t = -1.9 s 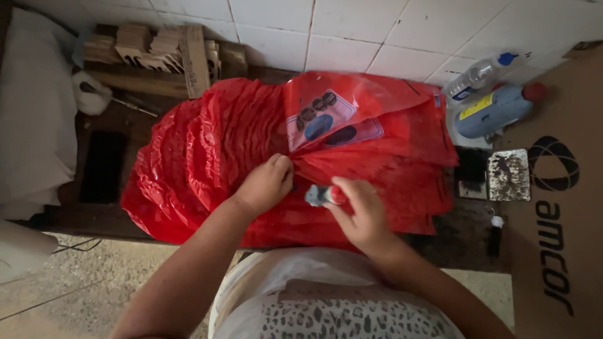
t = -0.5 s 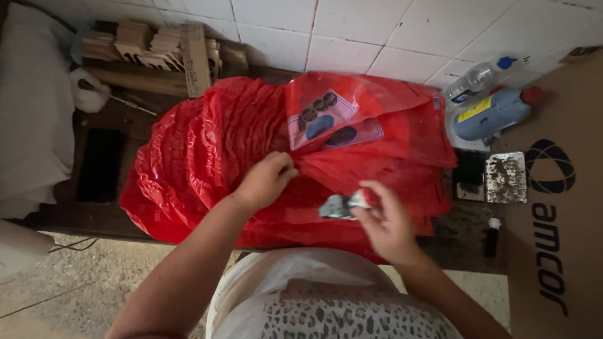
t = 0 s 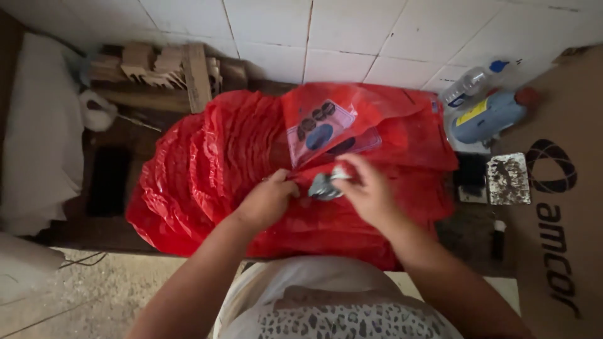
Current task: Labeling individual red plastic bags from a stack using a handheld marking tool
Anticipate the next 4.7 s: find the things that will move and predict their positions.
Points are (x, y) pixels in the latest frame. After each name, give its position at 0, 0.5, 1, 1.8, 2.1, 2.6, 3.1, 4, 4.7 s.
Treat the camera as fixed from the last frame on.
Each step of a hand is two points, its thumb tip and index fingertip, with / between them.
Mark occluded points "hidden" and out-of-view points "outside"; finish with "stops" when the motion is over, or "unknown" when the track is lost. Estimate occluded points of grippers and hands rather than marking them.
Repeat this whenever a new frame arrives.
hand stamp with red knob: (331, 183) (505, 171) (491, 167) (349, 204) (391, 185) (410, 217) (345, 195) (334, 211) (476, 157)
left hand: (300, 197)/(295, 182) (294, 194)/(291, 192) (294, 189)/(286, 192) (313, 229)/(321, 201) (314, 222)/(315, 210) (321, 196)/(317, 191) (313, 207)/(316, 208) (311, 175)/(309, 173) (301, 220)/(301, 207)
right hand: (334, 183)/(340, 157) (509, 176)/(532, 157) (498, 171)/(512, 154) (346, 211)/(353, 187) (401, 189)/(416, 162) (421, 224)/(438, 197) (344, 199)/(349, 173) (330, 220)/(338, 195) (484, 163)/(506, 144)

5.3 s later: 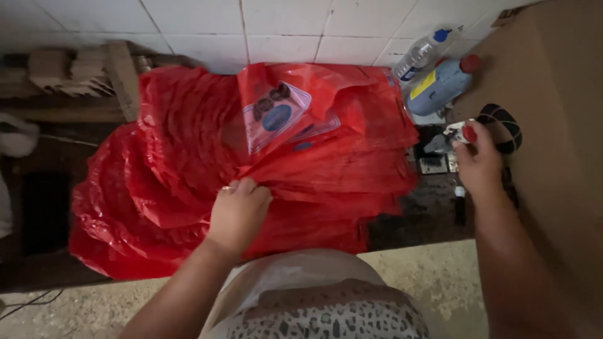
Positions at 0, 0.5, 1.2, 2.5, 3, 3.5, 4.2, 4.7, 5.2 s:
hand stamp with red knob: (451, 140) (367, 189) (360, 166) (314, 196) (375, 154) (453, 145) (452, 134) (316, 189) (373, 173)
left hand: (265, 201)/(262, 203) (285, 204)/(279, 175) (285, 201)/(288, 196) (285, 179)/(285, 175) (290, 215)/(287, 193) (281, 222)/(286, 199) (286, 200)/(283, 204) (286, 194)/(287, 184) (286, 197)/(287, 189)
right hand: (458, 144)/(468, 123) (382, 188)/(394, 156) (370, 174)/(382, 143) (314, 204)/(317, 182) (385, 157)/(397, 127) (458, 151)/(469, 129) (466, 136)/(482, 118) (316, 197)/(318, 173) (385, 176)/(396, 147)

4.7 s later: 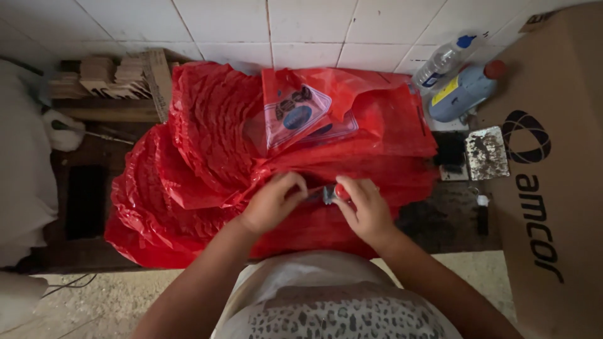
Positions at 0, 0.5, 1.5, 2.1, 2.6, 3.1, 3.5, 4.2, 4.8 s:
hand stamp with red knob: (335, 193) (393, 178) (385, 190) (341, 179) (483, 151) (474, 152) (467, 151) (361, 197) (358, 167)
left hand: (306, 196)/(307, 187) (305, 200)/(307, 193) (300, 201)/(301, 195) (315, 224)/(317, 205) (299, 219)/(300, 194) (298, 225)/(299, 205) (303, 211)/(301, 205) (301, 188)/(299, 183) (304, 216)/(305, 202)
right hand: (335, 201)/(338, 177) (406, 182)/(417, 154) (396, 192)/(406, 166) (345, 179)/(347, 152) (486, 155)/(502, 131) (480, 153)/(495, 133) (471, 151)/(487, 132) (367, 202)/(376, 173) (365, 165)/(372, 140)

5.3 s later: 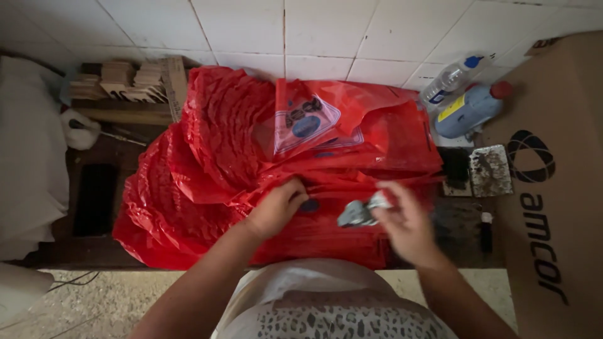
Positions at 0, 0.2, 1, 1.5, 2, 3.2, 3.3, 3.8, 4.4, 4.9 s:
hand stamp with red knob: (367, 209) (338, 206) (353, 209) (375, 176) (490, 173) (379, 200) (380, 197) (350, 205) (389, 174) (335, 197)
left hand: (311, 198)/(310, 195) (311, 197)/(309, 190) (310, 193)/(305, 188) (302, 206)/(303, 191) (300, 197)/(296, 190) (304, 224)/(307, 206) (304, 220)/(305, 208) (308, 191)/(305, 187) (309, 211)/(307, 205) (316, 199)/(316, 192)
right hand: (378, 212)/(385, 183) (336, 214)/(341, 191) (354, 216)/(358, 190) (385, 180)/(394, 152) (495, 175)/(513, 156) (387, 203)/(398, 176) (390, 201)/(401, 174) (354, 213)/(362, 189) (405, 172)/(416, 148) (335, 204)/(339, 181)

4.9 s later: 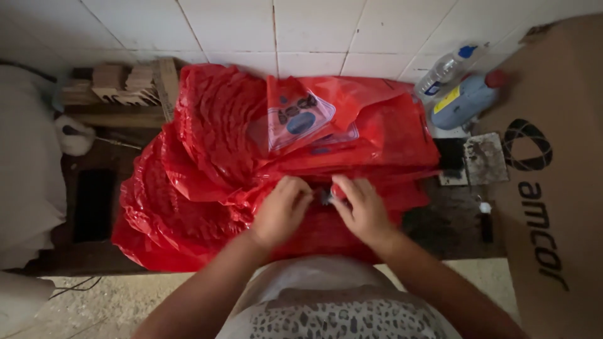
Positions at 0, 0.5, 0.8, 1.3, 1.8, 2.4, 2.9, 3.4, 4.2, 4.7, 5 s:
hand stamp with red knob: (333, 194) (437, 147) (489, 156) (470, 152) (461, 149) (338, 201) (358, 170) (330, 201) (470, 176) (469, 190) (482, 200)
open ink pad tin: (470, 160) (470, 160) (470, 160) (470, 160) (470, 160) (470, 160) (470, 160) (470, 160) (468, 158) (473, 168) (471, 182)
left hand: (314, 197)/(313, 190) (306, 211)/(307, 183) (301, 211)/(303, 176) (300, 212)/(301, 184) (299, 221)/(298, 213) (298, 188)/(297, 186) (300, 215)/(300, 208) (299, 185)/(298, 183) (295, 203)/(302, 195) (309, 207)/(303, 191) (307, 214)/(304, 185)
right hand: (332, 201)/(335, 178) (445, 150)/(465, 126) (495, 158)/(513, 138) (477, 155)/(490, 135) (481, 149)/(497, 126) (345, 208)/(347, 184) (371, 168)/(377, 143) (328, 210)/(332, 188) (503, 168)/(506, 163) (491, 183)/(495, 176) (505, 195)/(518, 188)

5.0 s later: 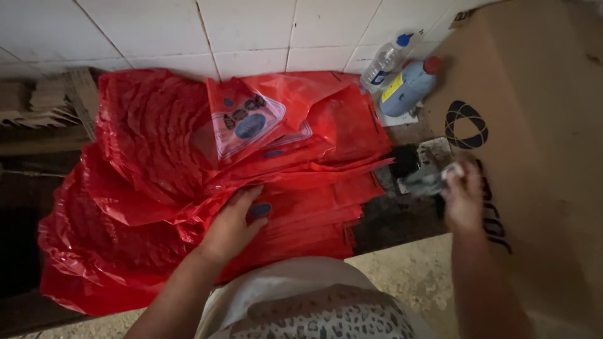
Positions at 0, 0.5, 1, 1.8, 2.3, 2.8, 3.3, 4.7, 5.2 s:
hand stamp with red knob: (432, 179) (419, 166) (432, 151) (283, 200) (330, 175) (286, 188) (430, 149) (284, 201) (328, 159)
left hand: (266, 218)/(259, 188) (269, 219)/(256, 183) (261, 231)/(261, 210) (258, 209)/(259, 201) (260, 210)/(256, 208) (261, 229)/(262, 217) (260, 217)/(261, 214) (254, 200)/(245, 188) (258, 214)/(259, 210)
right hand: (452, 173)/(462, 164) (424, 167)/(433, 148) (441, 152)/(453, 131) (285, 207)/(282, 183) (343, 177)/(349, 147) (287, 188)/(284, 164) (441, 153)/(454, 130) (282, 208)/(280, 186) (343, 153)/(349, 128)

